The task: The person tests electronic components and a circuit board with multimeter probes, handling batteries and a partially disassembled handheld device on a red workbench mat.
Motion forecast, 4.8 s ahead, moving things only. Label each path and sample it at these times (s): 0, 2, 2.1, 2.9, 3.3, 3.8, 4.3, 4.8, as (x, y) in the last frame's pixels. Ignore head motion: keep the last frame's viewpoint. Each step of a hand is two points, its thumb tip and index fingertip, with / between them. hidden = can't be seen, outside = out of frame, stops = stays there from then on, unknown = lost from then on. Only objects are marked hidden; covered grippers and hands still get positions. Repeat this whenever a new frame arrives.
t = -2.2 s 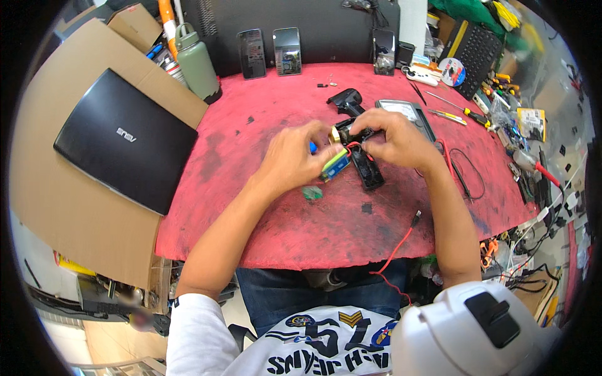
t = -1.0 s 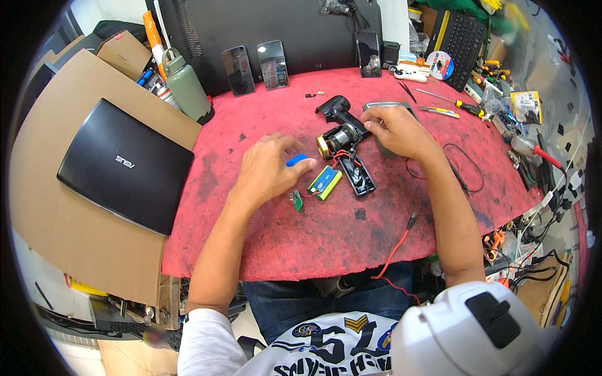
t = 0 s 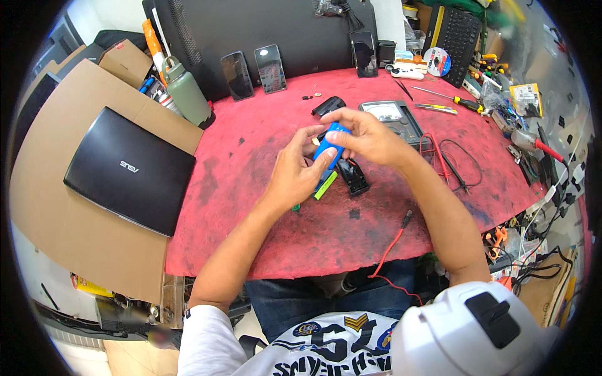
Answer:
blue battery pack: (330, 147) (290, 161) (291, 162) (272, 153) hidden hidden hidden hidden
yellow-green battery pack with blue label: (325, 184) (325, 184) (325, 184) (325, 184) (326, 181) (318, 176) stops
left hand: (328, 151)/(319, 132) (296, 147)/(308, 153) (297, 146)/(310, 155) (282, 142)/(277, 137) (325, 185)/(306, 175) (308, 183)/(304, 172) (304, 168)/(301, 169) (311, 172)/(303, 168)
right hand: (326, 136)/(321, 124) (321, 169)/(306, 142) (320, 169)/(306, 143) (333, 148)/(328, 131) (339, 148)/(334, 136) (340, 181)/(329, 163) unknown

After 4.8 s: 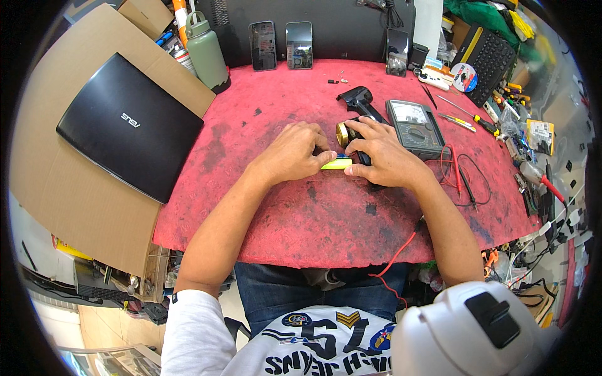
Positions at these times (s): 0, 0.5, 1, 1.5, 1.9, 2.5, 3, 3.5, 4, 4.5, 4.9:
yellow-green battery pack with blue label: (336, 162) (337, 160) (338, 159) (338, 160) (336, 161) (333, 161) (324, 158) (327, 156) (330, 164) stops
black multimeter probe: (468, 188) (468, 188) (468, 188) (468, 188) (468, 188) (468, 188) hidden hidden hidden (294, 99) (251, 78)
red multimeter probe: (457, 174) (457, 174) (457, 174) (457, 174) (457, 174) (457, 174) (445, 155) (424, 126) (380, 79) (378, 103) (377, 119)
left hand: (331, 157)/(322, 152) (329, 154)/(322, 152) (330, 152)/(323, 151) (330, 153)/(322, 152) (329, 153)/(322, 152) (318, 154)/(316, 153) (307, 150)/(307, 151) (309, 150)/(309, 151) (342, 134)/(342, 136) (302, 79)/(304, 106) (265, 71)/(270, 58)

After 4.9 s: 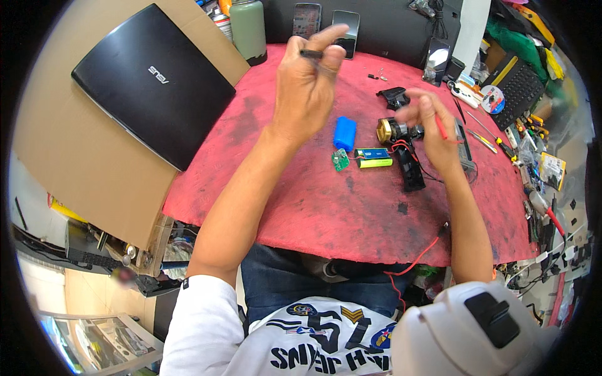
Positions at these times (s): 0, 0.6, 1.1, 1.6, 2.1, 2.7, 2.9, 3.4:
small green circuit board: (340, 160) (344, 161) (357, 150) (358, 146) (357, 144) (357, 144) (356, 144) (352, 139)
black multimeter probe: (314, 55) (302, 111) (307, 113) (314, 115) (313, 117) (314, 117) (313, 117) (309, 114)
red multimeter probe: (439, 125) (372, 161) (396, 149) (399, 147) (397, 148) (416, 140) (415, 131) (405, 141)
left hand: (341, 50)/(342, 39) (310, 101)/(322, 99) (307, 99)/(332, 105) (339, 121)/(343, 131) (340, 123)/(344, 129) (338, 125)/(343, 128) (337, 124)/(342, 128) (331, 118)/(339, 122)
right hand: (425, 96)/(408, 95) (352, 167)/(345, 137) (363, 156)/(364, 129) (366, 150)/(367, 127) (364, 149)/(367, 127) (394, 122)/(380, 115) (422, 109)/(385, 114) (400, 114)/(371, 137)

